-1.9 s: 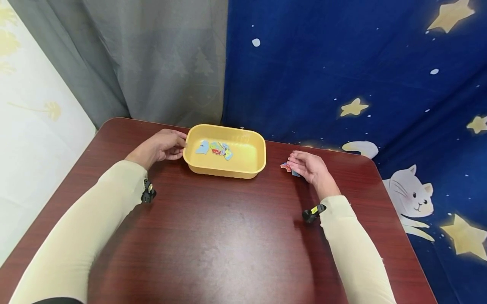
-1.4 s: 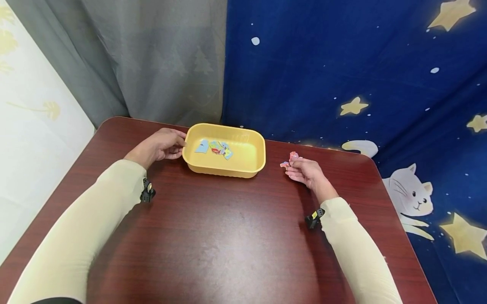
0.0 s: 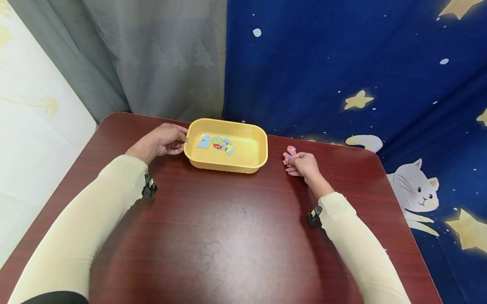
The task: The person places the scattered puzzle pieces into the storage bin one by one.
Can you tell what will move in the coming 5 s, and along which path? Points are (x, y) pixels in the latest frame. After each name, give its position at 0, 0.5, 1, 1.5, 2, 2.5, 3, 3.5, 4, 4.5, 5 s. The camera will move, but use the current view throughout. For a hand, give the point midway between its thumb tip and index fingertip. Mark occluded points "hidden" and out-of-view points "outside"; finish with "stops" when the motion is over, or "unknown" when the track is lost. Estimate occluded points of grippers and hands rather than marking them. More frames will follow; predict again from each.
orange and purple puzzle piece: (287, 157) (290, 155) (292, 151) (279, 143) (265, 136) (255, 132) (247, 132) (243, 133) (237, 137) (235, 140) (235, 141)
right hand: (284, 161) (285, 154) (287, 148) (279, 139) (263, 132) (252, 129) (246, 130) (242, 131) (237, 135) (235, 140) (237, 141)

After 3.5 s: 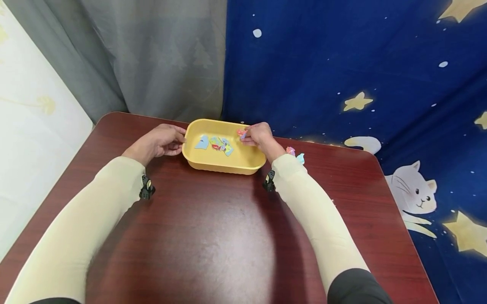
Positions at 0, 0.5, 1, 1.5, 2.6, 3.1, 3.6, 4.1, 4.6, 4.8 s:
orange and purple puzzle piece: (242, 134) (236, 138) (234, 141) stops
right hand: (241, 132) (235, 136) (234, 140) (236, 142) (255, 128) (275, 131) (289, 138) (297, 149) (298, 158) (298, 160)

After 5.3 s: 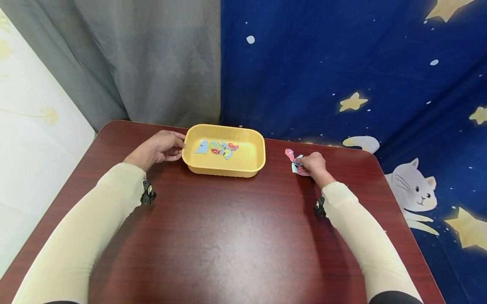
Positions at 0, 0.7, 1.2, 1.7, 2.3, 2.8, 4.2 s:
larger light blue puzzle piece: (298, 160) (298, 158) (298, 157) (302, 153) (297, 142) (282, 137) (245, 146)
right hand: (294, 163) (294, 163) (297, 157) (302, 149) (299, 140) (284, 137) (245, 145)

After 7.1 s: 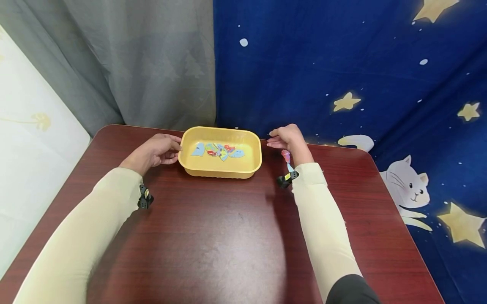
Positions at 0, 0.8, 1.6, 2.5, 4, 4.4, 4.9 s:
pink and red puzzle piece: (286, 155) (286, 155) (285, 154) (283, 155) (269, 135) (255, 137) (241, 142)
right hand: (266, 135) (286, 146) (284, 156) (282, 157) (270, 135) (255, 135) (240, 139)

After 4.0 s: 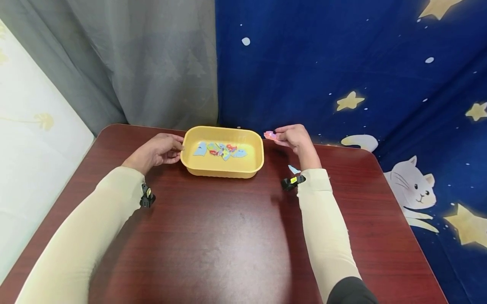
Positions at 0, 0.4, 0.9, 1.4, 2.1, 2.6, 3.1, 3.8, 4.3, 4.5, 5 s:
pink and red puzzle piece: (271, 135) (257, 137) (243, 141) (230, 148) (214, 155) (206, 158) (202, 159) stops
right hand: (272, 134) (257, 135) (242, 138) (229, 144) (215, 151) (206, 156) (204, 157) (204, 155) (203, 152) (205, 150) (225, 133)

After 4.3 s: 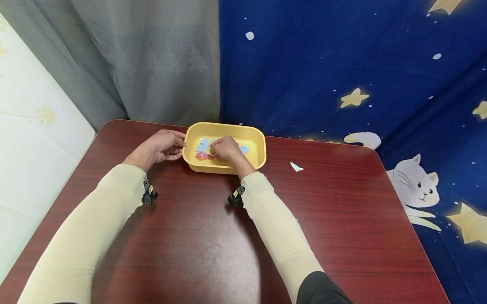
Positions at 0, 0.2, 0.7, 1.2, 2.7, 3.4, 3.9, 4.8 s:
small light blue triangular puzzle piece: (296, 167) (296, 167) (296, 167) hidden hidden (292, 165) (297, 164) (295, 154)
right hand: (205, 149) (207, 147) (227, 130) (256, 125) (288, 158) (288, 167) (288, 169) (292, 149)

